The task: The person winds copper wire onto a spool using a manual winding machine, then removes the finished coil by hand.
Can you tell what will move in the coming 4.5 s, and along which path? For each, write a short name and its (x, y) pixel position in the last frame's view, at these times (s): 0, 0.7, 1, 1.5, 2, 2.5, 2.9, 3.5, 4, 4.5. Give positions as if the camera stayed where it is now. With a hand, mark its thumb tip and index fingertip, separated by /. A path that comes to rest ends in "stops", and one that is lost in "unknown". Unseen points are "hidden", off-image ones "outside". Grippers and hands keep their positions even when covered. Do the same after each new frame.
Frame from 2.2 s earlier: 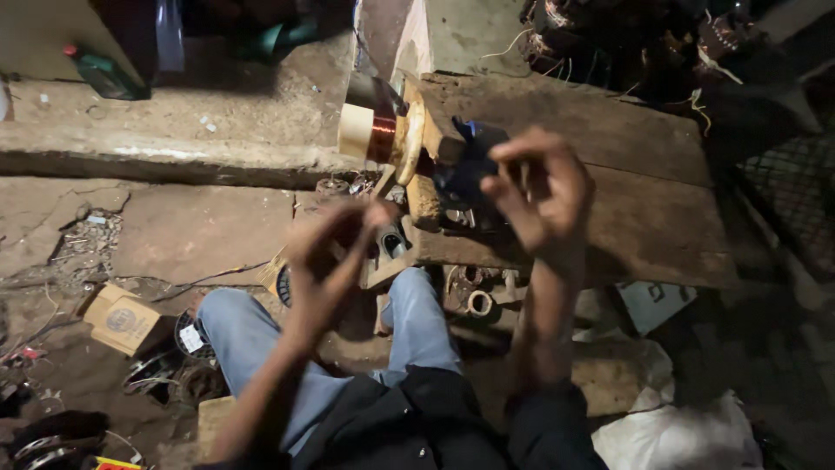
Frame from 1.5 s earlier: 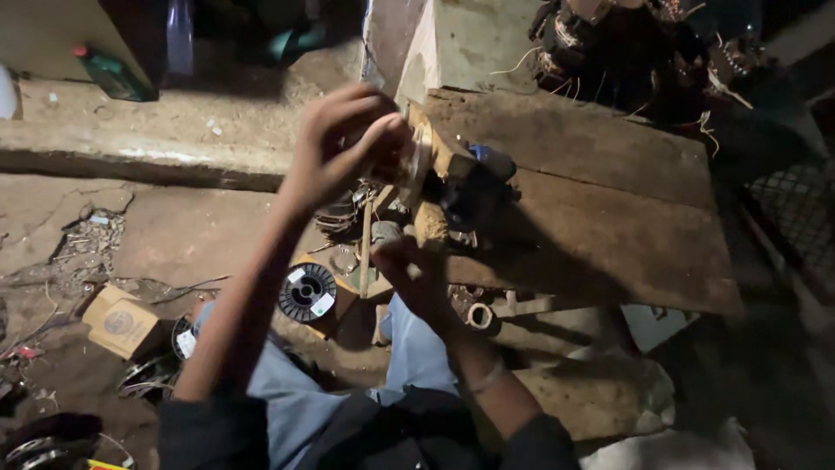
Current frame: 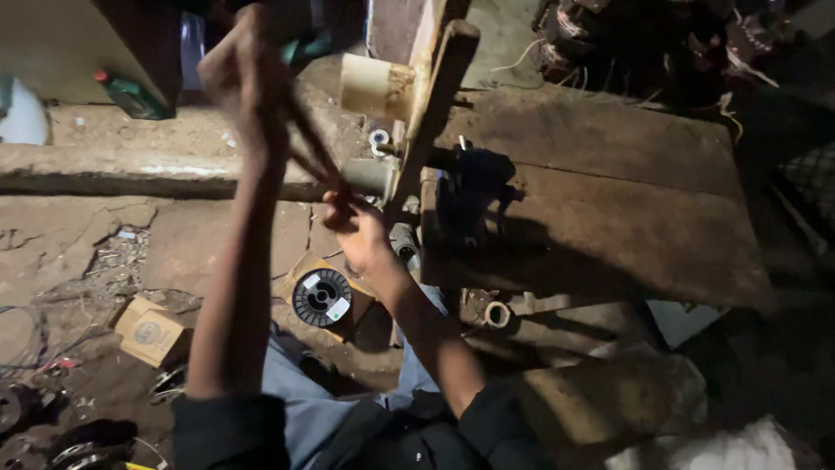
copper wire coil: (308, 144) (373, 330) (374, 333) (385, 335) (378, 356) (366, 354) (386, 332) (452, 212) (595, 210) (595, 210)
wooden winding arm with cylindrical formers: (417, 111) (417, 111) (417, 111) (417, 111) (417, 111) (417, 111) (417, 111) (417, 111) (417, 111) (396, 152)
left hand: (246, 26)/(274, 68) (359, 301)/(359, 302) (360, 316)/(354, 306) (360, 302)/(361, 292) (346, 305)/(357, 289) (362, 334)/(358, 321) (352, 342)/(362, 335) (346, 276)/(357, 247) (336, 209)/(311, 177) (343, 275)/(357, 286)
right hand: (353, 197)/(340, 190) (402, 310)/(389, 302) (397, 315)/(367, 306) (381, 292)/(382, 296) (383, 305)/(368, 298) (387, 316)/(388, 306) (393, 315)/(396, 321) (555, 321)/(545, 305) (537, 259)/(547, 247) (496, 241)/(506, 235)

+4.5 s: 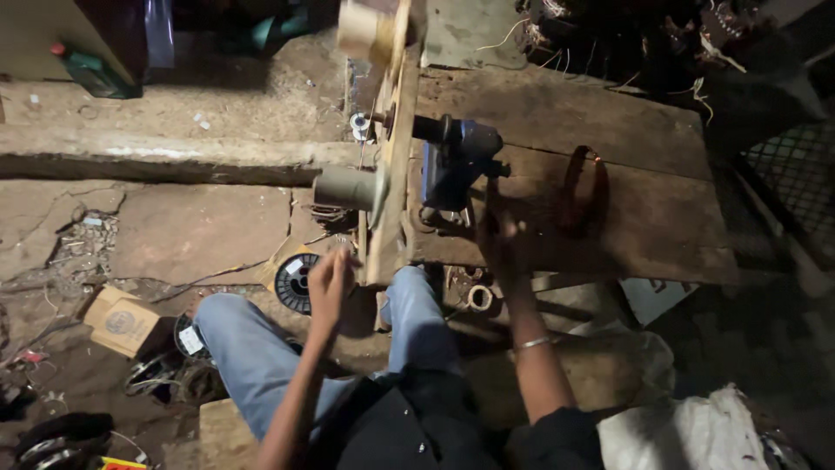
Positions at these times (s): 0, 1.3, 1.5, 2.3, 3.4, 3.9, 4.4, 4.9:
wooden winding arm with cylindrical formers: (394, 131) (397, 122) (402, 130) (385, 135) (411, 126) (378, 150) (398, 131) (399, 138)
blue metal crank handle: (493, 193) (511, 131) (506, 150) (488, 219) (501, 182) (490, 215) (509, 130) (494, 179)
left hand: (342, 254)/(355, 266) (343, 291)/(346, 301) (340, 291)/(347, 293) (337, 291)/(338, 304) (342, 291)/(343, 303) (337, 294)/(343, 306) (339, 292)/(344, 297) (339, 292)/(340, 306)
right hand: (490, 220)/(500, 215) (534, 97)/(532, 87) (510, 123)/(508, 122) (489, 239)/(508, 242) (489, 193)/(497, 192) (497, 240)/(516, 228) (530, 104)/(541, 103) (483, 188)/(493, 187)

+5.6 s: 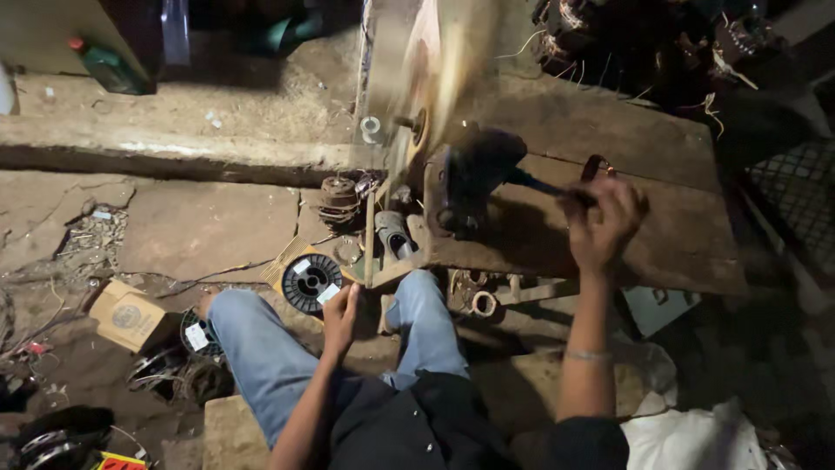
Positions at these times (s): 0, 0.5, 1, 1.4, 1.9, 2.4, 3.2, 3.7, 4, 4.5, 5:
wooden winding arm with cylindrical formers: (428, 120) (439, 138) (435, 123) (436, 145) (444, 133) (425, 132) (429, 136) (439, 129) (429, 124) (441, 122) (429, 138)
blue metal crank handle: (548, 188) (539, 144) (516, 208) (550, 194) (537, 140) (513, 208) (546, 138) (514, 206) (525, 215) (555, 141) (520, 196)
copper wire coil: (407, 115) (415, 131) (409, 119) (410, 134) (411, 128) (402, 108) (402, 118) (411, 122) (406, 110) (417, 117) (404, 110)
right hand: (561, 195)/(574, 189) (545, 120)/(547, 118) (512, 240)/(518, 233) (564, 212)/(569, 195) (546, 115)/(543, 121) (517, 235)/(524, 223) (567, 105)/(562, 111) (512, 212)/(519, 222) (531, 260)/(545, 244) (579, 109)/(578, 118) (503, 202)/(514, 206)

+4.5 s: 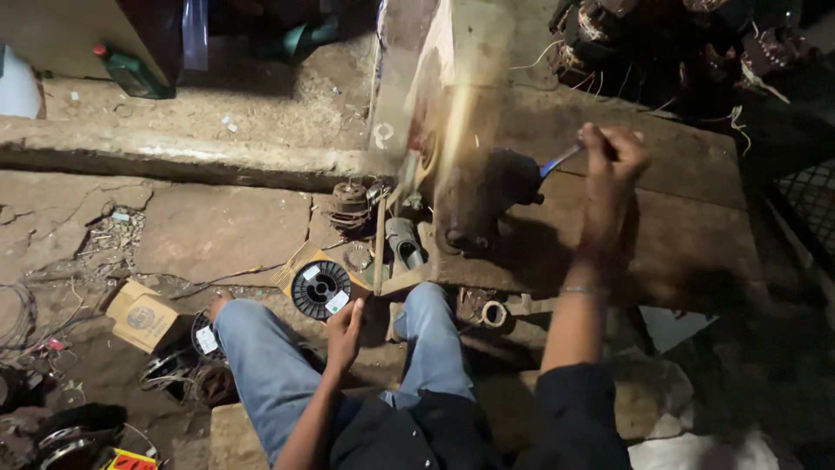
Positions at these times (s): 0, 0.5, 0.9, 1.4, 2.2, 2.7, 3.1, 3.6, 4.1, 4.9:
wooden winding arm with cylindrical formers: (444, 137) (434, 149) (433, 145) (432, 147) (429, 146) (432, 144) (445, 145) (430, 143) (437, 138) (434, 163)
blue metal crank handle: (561, 157) (526, 209) (534, 233) (557, 156) (524, 234) (561, 166) (534, 184) (524, 234) (562, 168) (518, 228)
copper wire coil: (420, 131) (408, 122) (408, 124) (404, 130) (401, 120) (405, 121) (403, 139) (402, 126) (408, 124) (399, 142)
right hand: (586, 125)/(586, 133) (509, 214)/(521, 219) (532, 270)/(552, 261) (577, 128)/(581, 136) (519, 268)/(541, 262) (584, 139)/(591, 147) (532, 168)/(537, 172) (517, 272)/(535, 267) (584, 141)/(590, 150) (508, 271)/(523, 258)

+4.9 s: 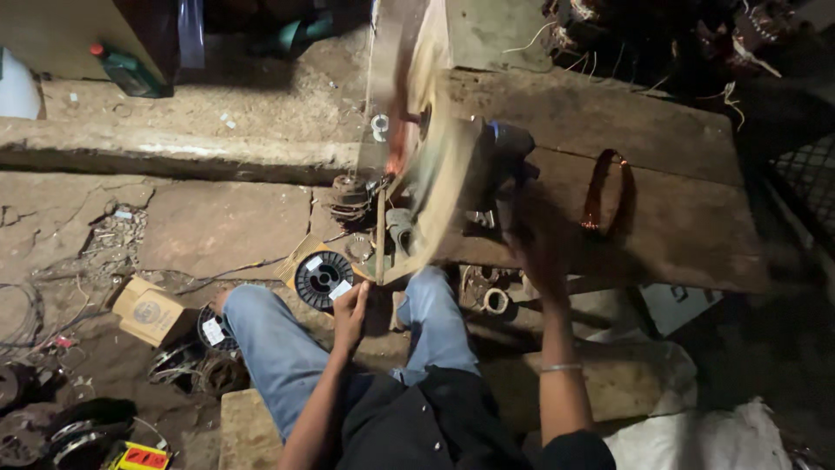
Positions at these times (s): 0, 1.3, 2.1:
wooden winding arm with cylindrical formers: (433, 137) (438, 114) (435, 107)
blue metal crank handle: (517, 198) (514, 191) (555, 128)
copper wire coil: (398, 117) (408, 108) (414, 100)
right hand: (508, 240)/(523, 228) (512, 213)/(521, 214) (580, 85)/(584, 110)

